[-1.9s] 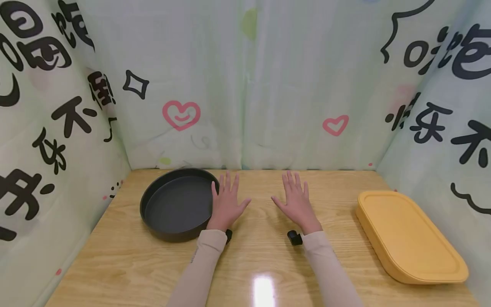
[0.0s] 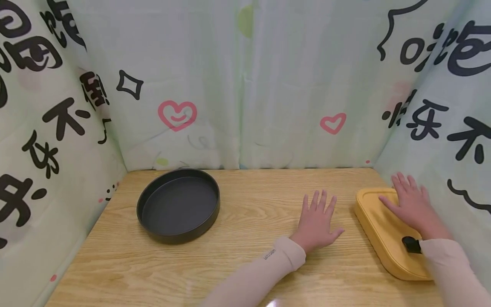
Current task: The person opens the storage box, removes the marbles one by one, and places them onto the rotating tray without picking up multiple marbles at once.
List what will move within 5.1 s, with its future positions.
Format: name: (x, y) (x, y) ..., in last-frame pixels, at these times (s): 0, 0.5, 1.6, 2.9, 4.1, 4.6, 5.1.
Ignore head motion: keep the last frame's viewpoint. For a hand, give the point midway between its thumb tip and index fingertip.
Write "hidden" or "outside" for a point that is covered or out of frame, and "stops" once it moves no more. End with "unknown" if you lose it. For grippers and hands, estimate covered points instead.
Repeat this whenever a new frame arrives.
yellow storage box: (404, 238) (404, 238) (391, 239) (371, 232) (321, 218) (301, 215) (288, 212)
yellow box lid: (408, 231) (408, 231) (395, 232) (373, 224) (321, 211) (302, 208) (288, 206)
left hand: (344, 211) (373, 236) (385, 253) (356, 237) (308, 221) (289, 219) (275, 216)
right hand: (388, 184) (402, 196) (395, 212) (380, 211) (333, 200) (314, 197) (301, 195)

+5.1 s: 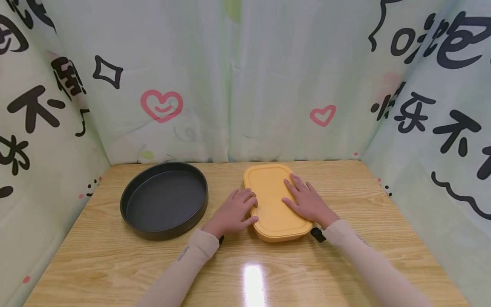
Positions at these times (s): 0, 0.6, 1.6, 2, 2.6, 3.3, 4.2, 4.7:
yellow storage box: (277, 206) (265, 206) (255, 205) stops
yellow box lid: (277, 200) (265, 200) (256, 199) stops
left hand: (264, 211) (251, 200) (237, 212) (240, 217) stops
right hand: (290, 188) (280, 188) unknown

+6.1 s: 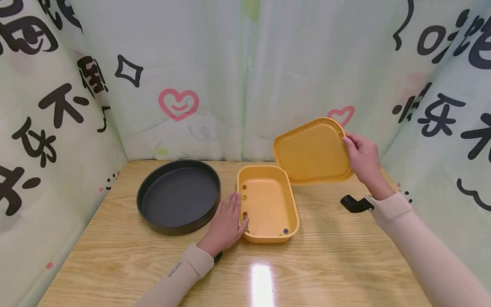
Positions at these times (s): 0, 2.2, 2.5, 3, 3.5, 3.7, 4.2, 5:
yellow box lid: (313, 153) (343, 193) stops
right hand: (346, 137) (396, 175) (374, 172) (315, 182) (296, 195) stops

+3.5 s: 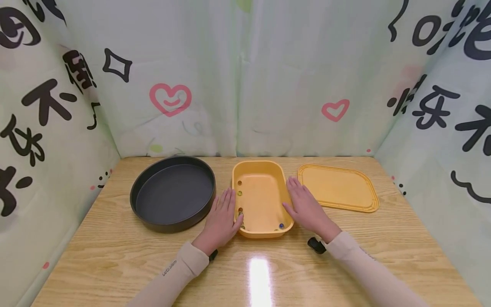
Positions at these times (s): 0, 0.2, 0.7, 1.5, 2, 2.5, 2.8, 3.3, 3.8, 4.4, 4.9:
blue marble: (282, 225) (282, 225) (282, 225) (282, 225) (282, 225) (282, 225) (282, 225) (282, 225) (282, 226) (279, 223) (274, 213)

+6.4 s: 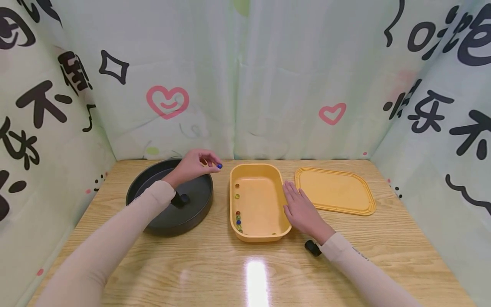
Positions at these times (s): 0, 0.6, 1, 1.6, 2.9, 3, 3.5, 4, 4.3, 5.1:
blue marble: (219, 165) (191, 162) (186, 166) (186, 170) (182, 172) (182, 172) (177, 181) stops
left hand: (228, 168) (202, 163) (196, 166) (196, 169) (192, 172) (191, 171) (196, 157) (199, 158) (188, 170) (150, 184)

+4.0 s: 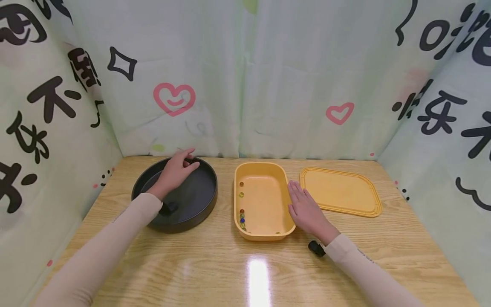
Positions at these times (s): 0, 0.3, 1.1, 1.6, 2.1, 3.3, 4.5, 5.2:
left hand: (204, 155) (193, 168) (156, 181) (155, 185) stops

